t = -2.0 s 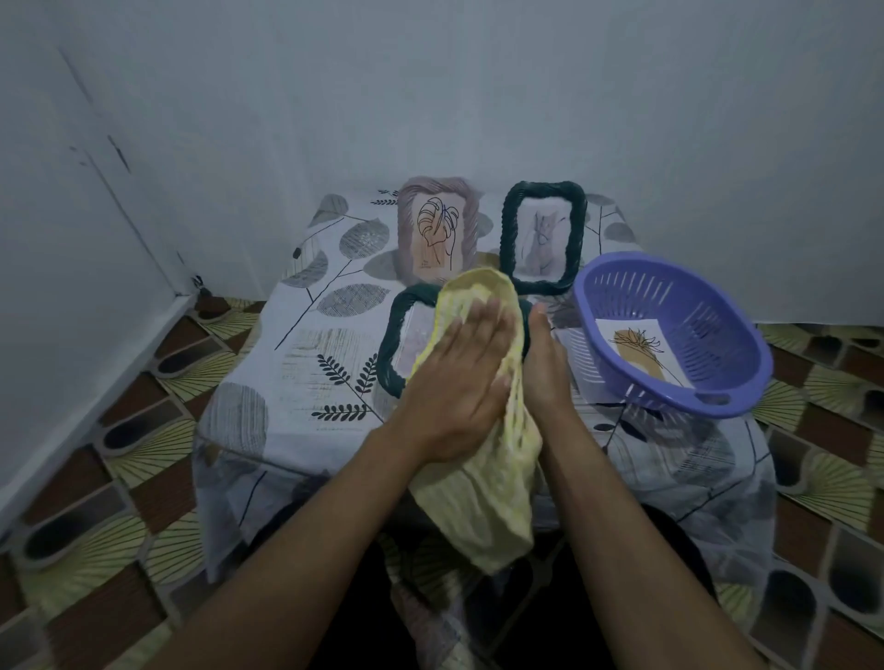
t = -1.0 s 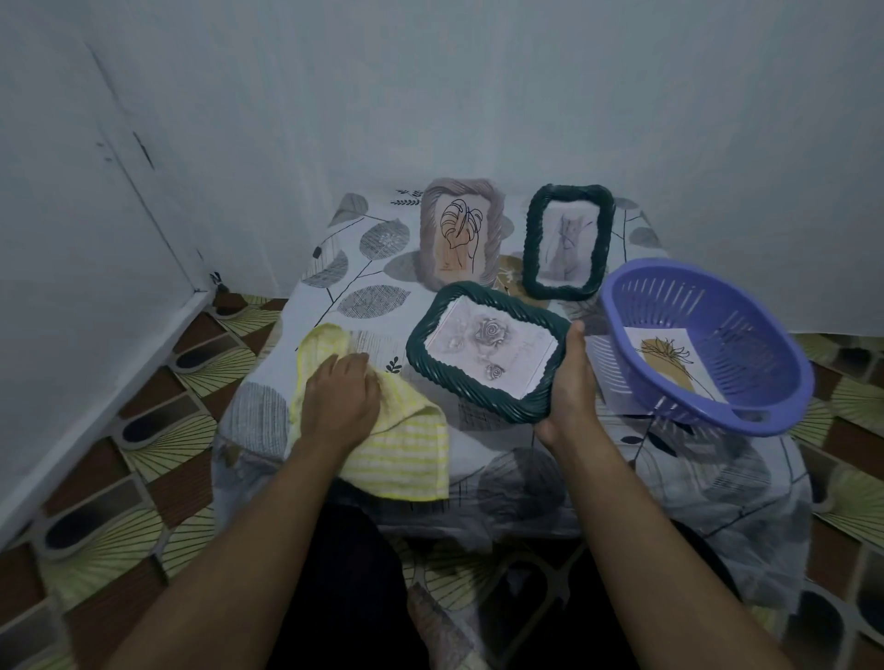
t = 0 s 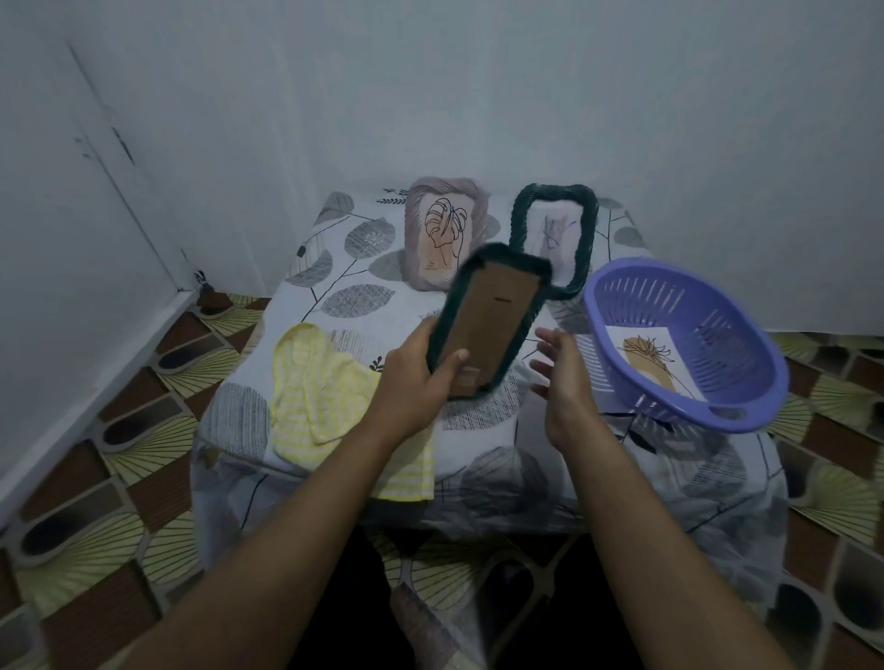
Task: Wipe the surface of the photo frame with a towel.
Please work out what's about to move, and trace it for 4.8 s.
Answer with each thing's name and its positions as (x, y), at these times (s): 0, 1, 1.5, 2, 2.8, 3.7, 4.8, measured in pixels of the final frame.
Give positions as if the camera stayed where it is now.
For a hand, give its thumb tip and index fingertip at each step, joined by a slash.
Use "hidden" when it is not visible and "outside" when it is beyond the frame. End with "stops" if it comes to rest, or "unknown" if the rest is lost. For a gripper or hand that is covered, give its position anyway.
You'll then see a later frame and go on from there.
dark green photo frame: (489, 321) (483, 350) (478, 344) (478, 365) (500, 326) (387, 272) (341, 230)
left hand: (460, 346)/(455, 322) (479, 361)/(444, 328) (498, 368)/(455, 333) (487, 337)/(451, 321) (451, 326)/(442, 332) (348, 242)/(381, 244) (296, 221)/(322, 225)
right hand: (556, 332)/(528, 330) (536, 354)/(509, 350) (537, 347)/(510, 343) (538, 353)/(501, 360) (522, 337)/(491, 334) (425, 256)/(430, 249) (366, 239)/(377, 225)

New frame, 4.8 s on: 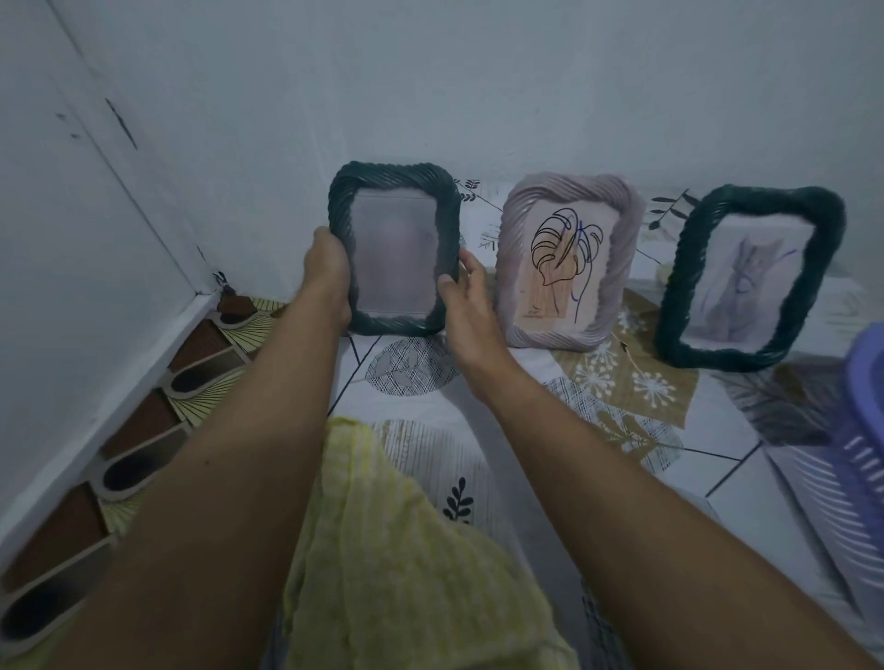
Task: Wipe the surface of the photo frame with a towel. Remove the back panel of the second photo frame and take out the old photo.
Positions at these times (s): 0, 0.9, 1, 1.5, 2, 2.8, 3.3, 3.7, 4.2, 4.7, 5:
pale pink photo frame: (568, 261) (568, 261) (568, 261) (566, 261) (578, 274) (710, 428) (821, 487) (745, 544) (710, 556) (711, 541) (695, 528)
brown cardboard back panel: hidden hidden hidden hidden hidden hidden (781, 510) (739, 540) (706, 551) (704, 537) (687, 524)
leaf line-art print: (566, 263) (566, 263) (566, 263) (565, 265) (578, 276) (712, 432) hidden hidden hidden hidden hidden
left hand: (330, 239)/(367, 243) (385, 254)/(364, 244) (445, 286)/(427, 261) (527, 328)/(486, 275) (518, 316)/(506, 288) (638, 498)/(638, 451) (761, 622)/(757, 546) (662, 513)/(657, 479) (602, 500)/(613, 546) (692, 529)/(623, 554) (672, 548)/(611, 564)
right hand: (440, 275)/(454, 248) (462, 296)/(457, 274) (488, 304)/(482, 282) (592, 341)/(624, 298) (618, 355)/(604, 321) (766, 472)/(744, 420) (826, 458)/(821, 479) (883, 483)/(834, 475) (825, 489)/(818, 494) (725, 542)/(760, 480) (686, 553)/(775, 458)

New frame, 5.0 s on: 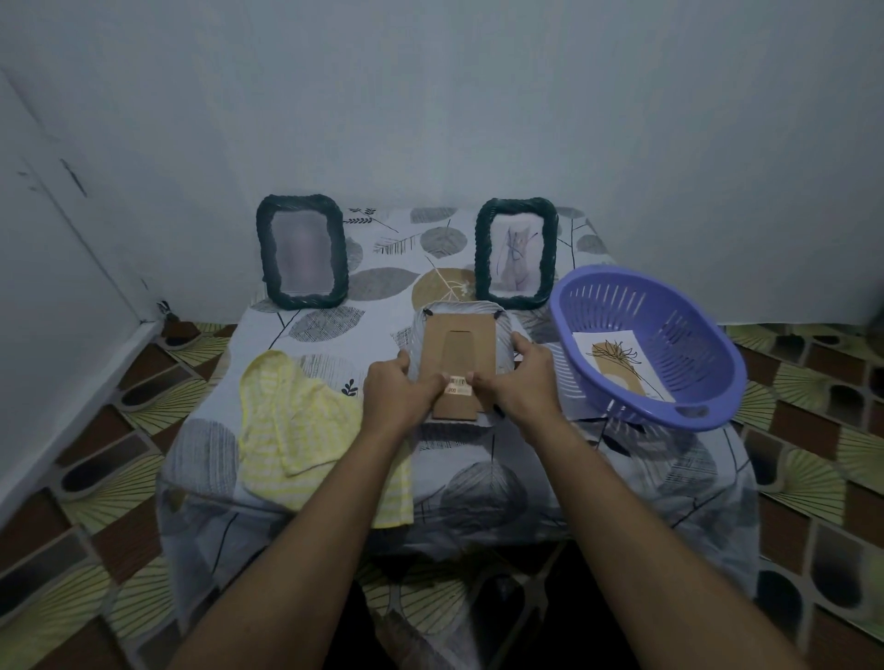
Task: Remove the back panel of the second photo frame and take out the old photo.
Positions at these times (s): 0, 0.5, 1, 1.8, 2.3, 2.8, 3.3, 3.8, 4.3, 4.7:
pale pink photo frame: (459, 363) (438, 388) (431, 393) (438, 394) stops
brown cardboard back panel: (457, 363) (437, 388) (430, 394) (437, 395) stops
left hand: (447, 373)/(418, 386) (427, 393)/(390, 391) (427, 399)/(390, 400) (432, 406)/(404, 337) (409, 346)/(405, 343) (407, 339)/(408, 346) (425, 386)/(388, 356) stops
right hand: (457, 377)/(516, 337) (448, 403)/(491, 367) (445, 402)/(481, 358) (447, 402)/(448, 363) (451, 403)/(448, 364) (450, 401)/(449, 364) (450, 401)/(449, 364) (465, 367)/(457, 354) (466, 343)/(478, 350) (480, 344)/(479, 349)

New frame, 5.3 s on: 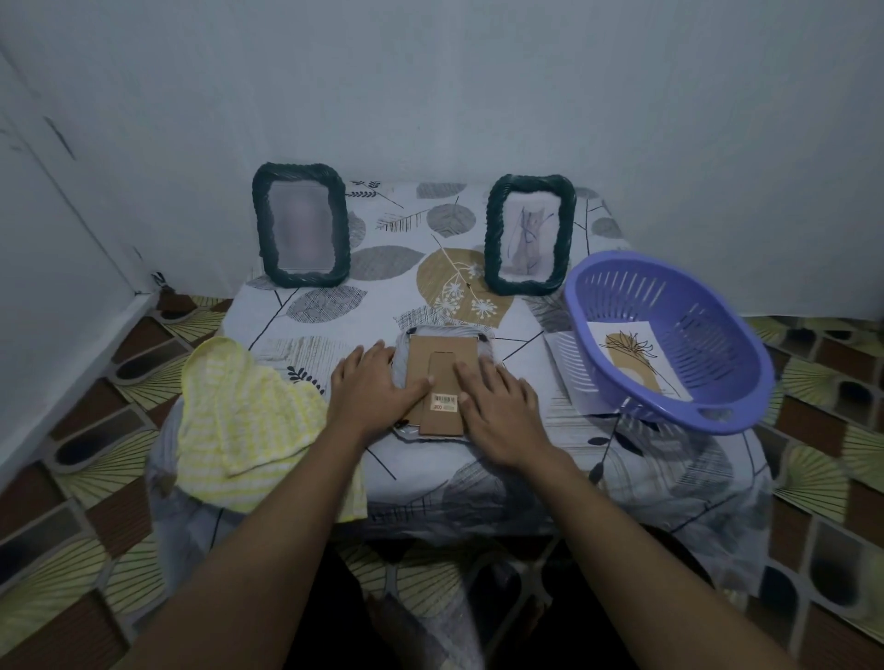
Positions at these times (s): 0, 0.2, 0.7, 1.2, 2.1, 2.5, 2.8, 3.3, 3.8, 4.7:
brown cardboard back panel: (442, 384) (442, 384) (442, 384) (442, 384) (442, 384) (442, 384) (442, 384) (442, 384) (442, 384) (487, 391)
left hand: (432, 374)/(390, 346) (436, 375)/(392, 351) (424, 426)/(412, 413) (414, 443)/(406, 425) (430, 383)/(388, 350) (431, 385)/(390, 355) (432, 384)/(391, 353) (432, 385)/(391, 353) (434, 386)/(390, 356) (479, 389)/(443, 370)
right hand: (463, 390)/(459, 356) (462, 392)/(454, 360) (462, 392)/(453, 363) (461, 393)/(452, 363) (460, 391)/(453, 363) (470, 405)/(487, 363) (481, 420)/(495, 395) (484, 408)/(497, 407) (490, 407)/(500, 386) (519, 399)/(523, 385)

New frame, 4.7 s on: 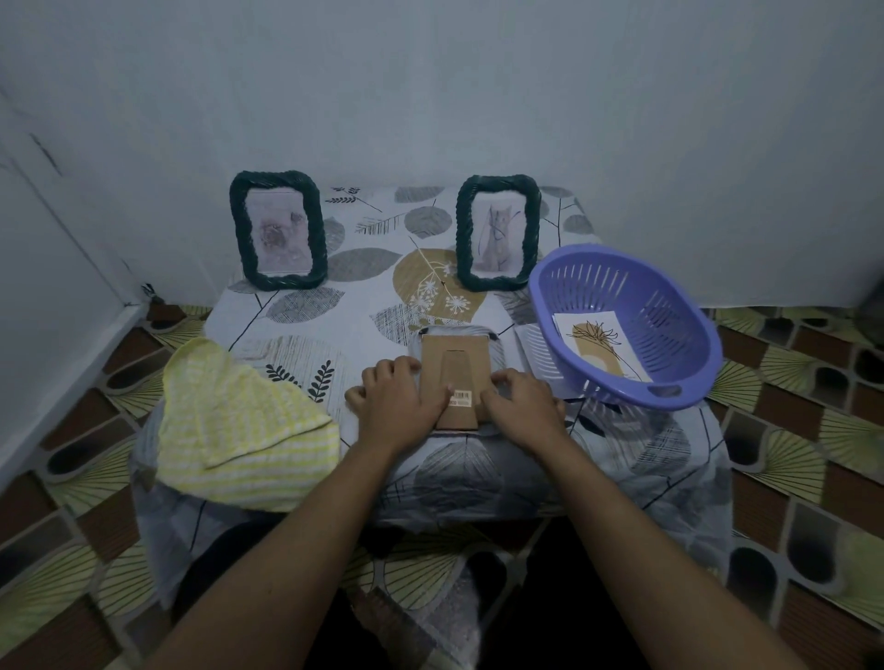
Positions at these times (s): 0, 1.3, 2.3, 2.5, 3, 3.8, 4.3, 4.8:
brown cardboard back panel: (456, 380) (450, 364) (346, 374) stops
leaf line-art print: hidden hidden (450, 373) (450, 373) (450, 373) (455, 374) (467, 372) (483, 325)
left hand: (448, 378)/(415, 363) (432, 370)/(419, 369) (340, 376)/(314, 372) (336, 381)/(311, 378) (381, 367)/(385, 358) (443, 383)/(417, 366) (440, 373)/(440, 364) (453, 333)/(450, 332)
right hand: (485, 386)/(491, 374) (474, 366)/(477, 352) (367, 376)/(367, 377) (351, 384)/(355, 377) (427, 373)/(408, 351) (484, 392)/(491, 368) (485, 393)/(495, 371) (545, 349)/(543, 313)

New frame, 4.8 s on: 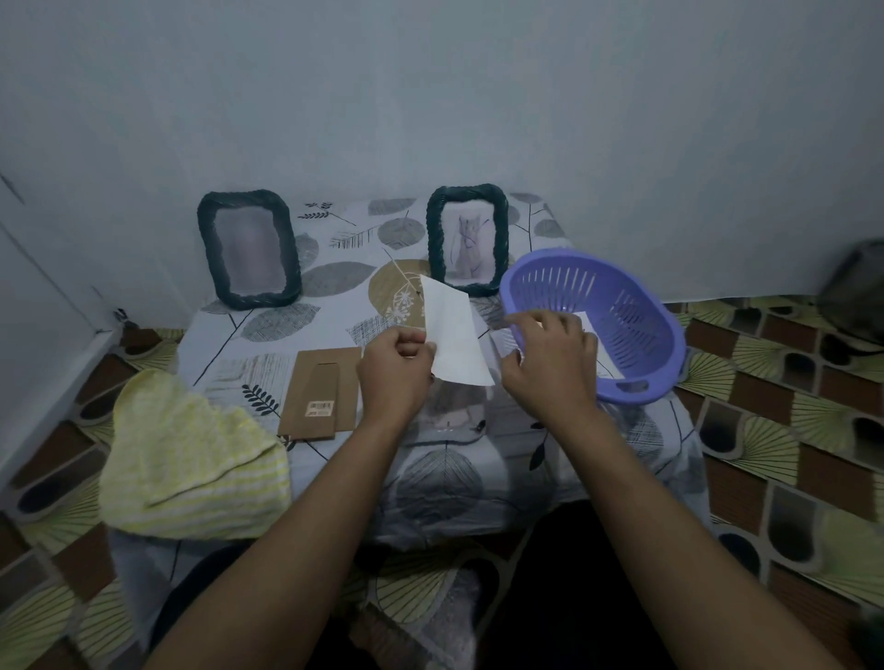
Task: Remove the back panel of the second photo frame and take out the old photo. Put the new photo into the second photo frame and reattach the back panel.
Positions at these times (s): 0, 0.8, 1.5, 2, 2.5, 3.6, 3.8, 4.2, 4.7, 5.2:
leaf line-art print: (454, 333) (531, 361) (536, 387) (536, 387) (536, 387) hidden hidden hidden hidden hidden
ochre flower print: (598, 345) (598, 345) (598, 345) (564, 337) (564, 335) (495, 301) (437, 305) (409, 327) (430, 379) (434, 385)
left hand: (427, 342)/(424, 341) (518, 357)/(514, 359) (499, 341)/(514, 349) (521, 329)/(508, 330) (521, 329)/(509, 330) (473, 324)/(482, 328) (445, 332)/(463, 338) (408, 366)/(418, 359) (414, 395)/(398, 373) (416, 384)/(399, 364)
right hand: (516, 353)/(513, 317) (539, 329)/(542, 333) (530, 334)/(532, 356) (561, 367)/(570, 364) (559, 355)/(565, 351) (503, 301)/(513, 314) (447, 323)/(462, 332) (430, 336)/(442, 352) (454, 397)/(467, 376) (455, 390)/(464, 357)

